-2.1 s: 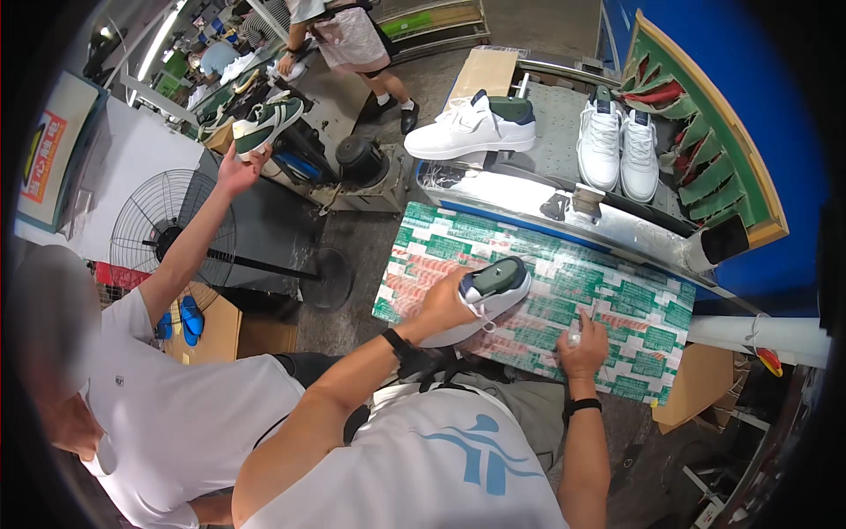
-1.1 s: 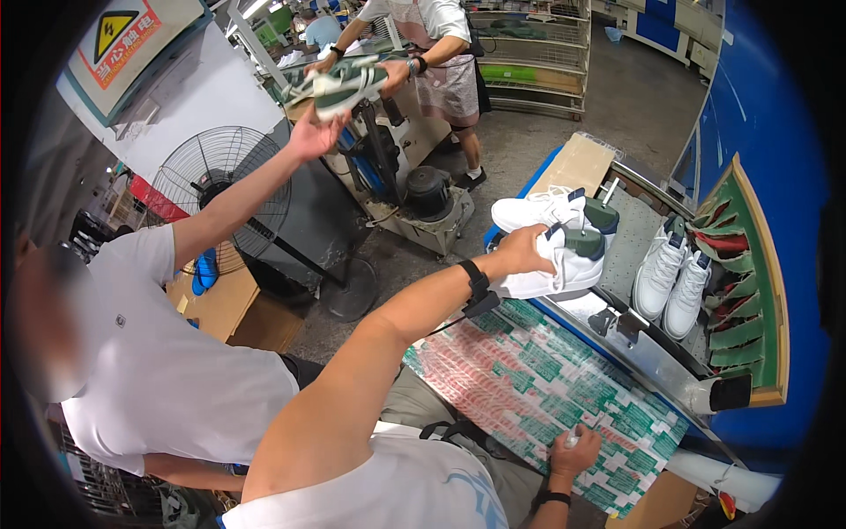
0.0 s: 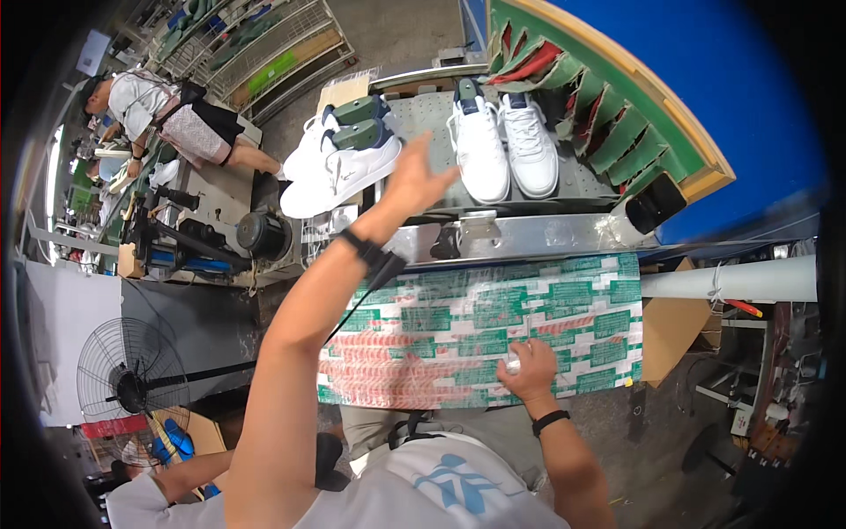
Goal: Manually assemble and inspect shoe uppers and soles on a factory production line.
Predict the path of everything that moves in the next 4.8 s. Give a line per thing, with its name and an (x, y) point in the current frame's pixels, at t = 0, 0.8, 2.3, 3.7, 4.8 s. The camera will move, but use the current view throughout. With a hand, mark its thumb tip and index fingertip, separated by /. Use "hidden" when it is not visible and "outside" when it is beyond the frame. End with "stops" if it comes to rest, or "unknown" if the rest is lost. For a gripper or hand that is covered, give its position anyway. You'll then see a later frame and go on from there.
white sneaker with green last: (478, 145) (406, 262) (430, 362) stops
white-handled lacing hook: (513, 365) (508, 363) (402, 459) (443, 426) (449, 427)
left hand: (450, 171)/(426, 136) (383, 269)/(404, 260) (416, 340)/(413, 293) (436, 344)/(420, 290) (432, 345)/(423, 290)
right hand: (503, 361)/(514, 348) (499, 361)/(510, 349) (396, 459)/(391, 421) (424, 431)/(427, 388) (439, 429)/(442, 389)

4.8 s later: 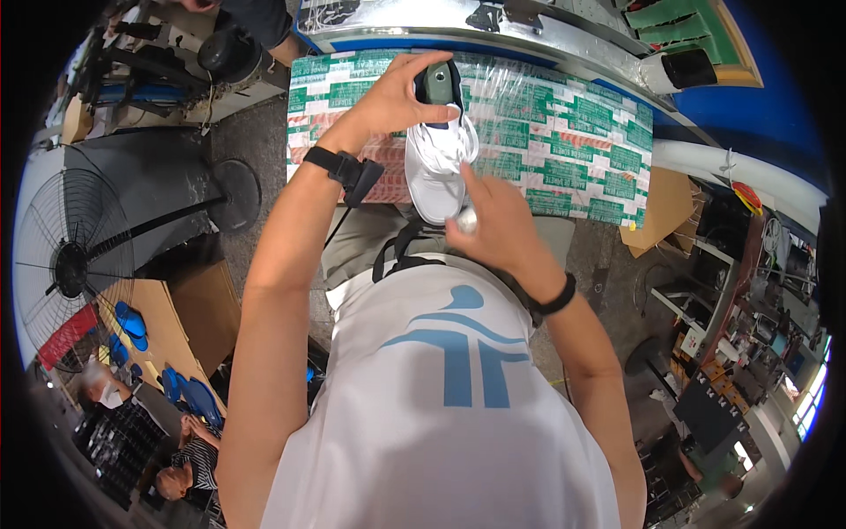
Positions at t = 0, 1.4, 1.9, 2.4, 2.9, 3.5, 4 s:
white sneaker with green last: (438, 143) outside (284, 32) stops
white sneaker with green last: outside outside outside (513, 0) (449, 153) (441, 146) (443, 147)
white-handled lacing hook: (467, 220) (530, 159) (526, 166) (527, 155) (559, 161) (437, 198) (387, 236)
left hand: (454, 117)/(451, 57) outside outside (533, 9)/outside (457, 161)/(412, 109) (394, 114)/(374, 77) (439, 121)/(436, 66)
right hand: (451, 224)/(465, 166) (518, 152)/(531, 132) (509, 157)/(522, 139) (517, 151)/(527, 135) (543, 159)/(552, 143) (426, 199)/(437, 140) (378, 239)/(384, 190)

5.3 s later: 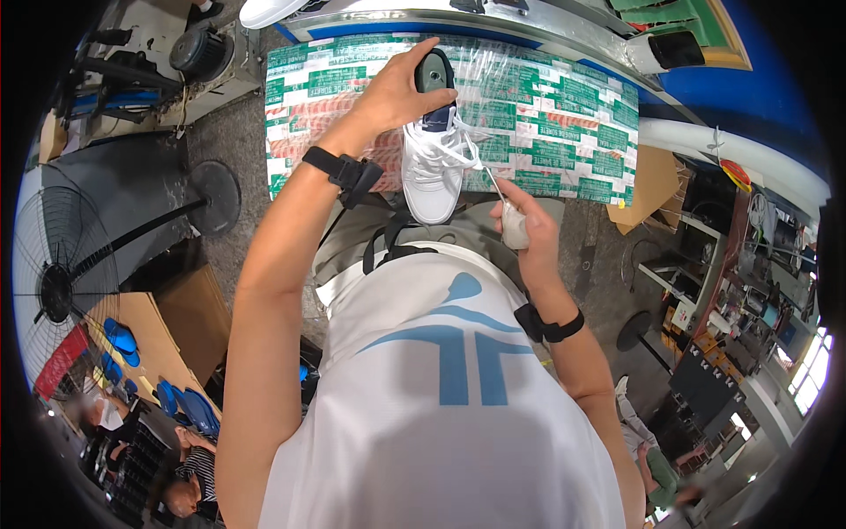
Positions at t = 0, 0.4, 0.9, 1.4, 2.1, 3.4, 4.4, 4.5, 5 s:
white sneaker with green last: (432, 143) (432, 142) (431, 143) (431, 141) (434, 135) (434, 142) (392, 138) (387, 135) (328, 114)
white-handled lacing hook: (513, 225) (484, 216) (504, 228) (470, 241) (425, 202) (452, 219) (518, 159) (516, 153) (522, 144)
left hand: (453, 96)/(435, 42) (452, 95)/(430, 41) (453, 109)/(430, 43) (453, 107)/(431, 41) (458, 112)/(432, 43) (453, 114)/(433, 49) (388, 136)/(375, 121) (380, 131)/(374, 122) (335, 134)/(327, 93)
right hand: (498, 226)/(497, 182) (457, 228)/(461, 171) (479, 241)/(477, 180) (451, 238)/(461, 176) (411, 203)/(424, 141) (441, 222)/(446, 160) (504, 157)/(524, 131) (502, 150)/(519, 124) (442, 54)/(443, 6)

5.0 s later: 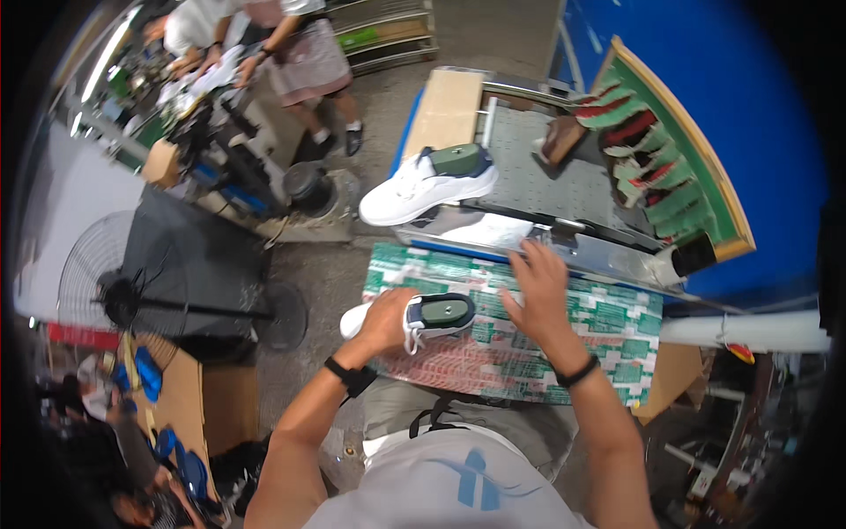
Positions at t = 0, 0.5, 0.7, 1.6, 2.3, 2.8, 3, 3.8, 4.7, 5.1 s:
white sneaker with green last: (428, 185) (423, 149) (448, 98) (460, 87) stops
white sneaker with green last: (412, 317) (409, 321) (411, 319) (463, 125) (440, 120) stops
pair of brown sneakers: (560, 140) (560, 140) (560, 140) (569, 137) (586, 166) (589, 160) (491, 172) (422, 165) (429, 171) (429, 171)
left hand: (414, 332)/(415, 299) (419, 347)/(421, 309) (421, 346)/(424, 308) (437, 156)/(433, 116) (385, 302)/(365, 276) (402, 296)/(377, 270) (403, 295)/(378, 270) (404, 291)/(380, 269) (402, 288)/(378, 266) (402, 283)/(379, 261)
right hand: (505, 292)/(512, 253) (432, 156)/(432, 130) (460, 106)/(459, 83) (539, 165)/(542, 142) (586, 174)/(607, 175) (617, 181)/(622, 174) (552, 177)/(547, 161) (458, 153)/(458, 138) (492, 225)/(453, 216) (679, 484)/(694, 489)

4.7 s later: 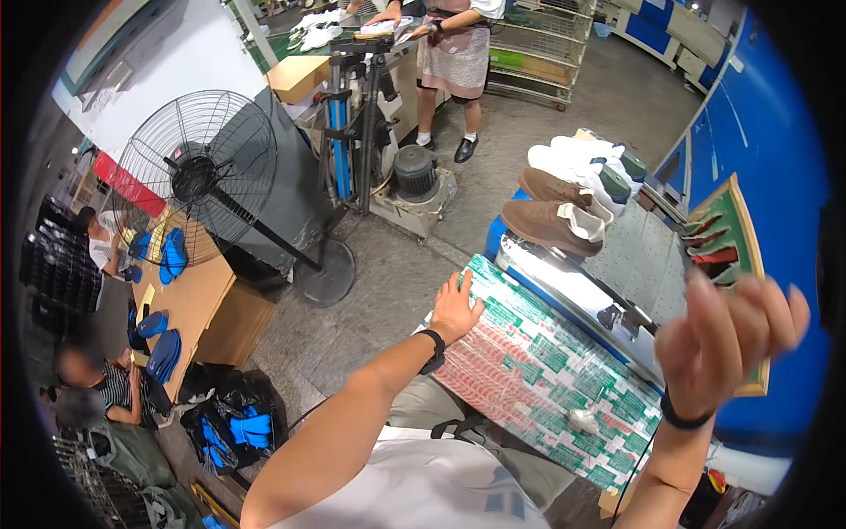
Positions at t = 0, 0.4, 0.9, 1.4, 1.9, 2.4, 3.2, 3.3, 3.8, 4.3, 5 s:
pair of brown sneakers: hidden hidden hidden hidden hidden (696, 295) (692, 308) (690, 305) (593, 187) (579, 191) (579, 192)
left hand: (479, 301)/(466, 272) (481, 297)/(470, 267) (469, 310)/(462, 282) (450, 297)/(445, 270) (461, 274)/(442, 261) (461, 280)/(442, 267) (471, 287)/(452, 273) stops
right hand: (697, 298)/(694, 285) (722, 489)/(732, 488) (591, 390)/(614, 363) (578, 402)/(600, 393) (619, 384)/(637, 373) (726, 300)/(728, 303) (693, 323)/(697, 324) (692, 322)/(696, 323) (633, 203)/(631, 193) (603, 205)/(606, 189) (615, 198)/(608, 192)

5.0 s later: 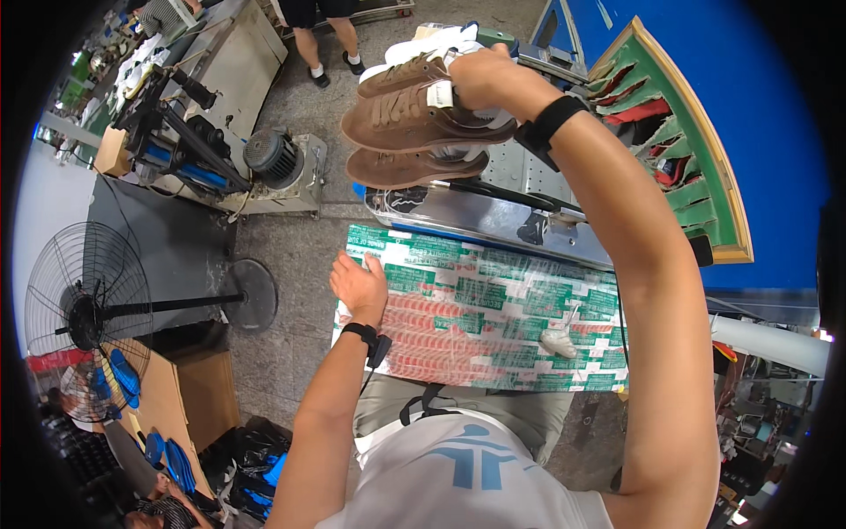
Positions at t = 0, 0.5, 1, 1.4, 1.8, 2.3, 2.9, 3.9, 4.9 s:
white-handled lacing hook: (556, 344) (556, 344) (556, 344) (556, 344) (556, 344) (556, 344) (558, 350) (483, 398) (513, 398)
white sneaker with green last: hidden hidden (639, 186) (630, 173) (576, 279) (487, 329) (495, 345) (486, 334) (481, 341)
left hand: (368, 257)/(342, 252) (358, 259)/(335, 255) (356, 258)/(332, 252) (352, 264)/(328, 259) (363, 254)/(339, 251) (470, 336)/(462, 297) (492, 352)/(487, 350) (505, 309)/(505, 267) (514, 315)/(506, 265)
right hand: (476, 92)/(466, 88) (488, 71)/(479, 41) (633, 171)/(656, 176) (638, 149)/(633, 153) (589, 291)/(591, 266) (498, 343)/(519, 313) (548, 350)/(553, 338) (475, 385)/(495, 345) (490, 391)/(513, 350)

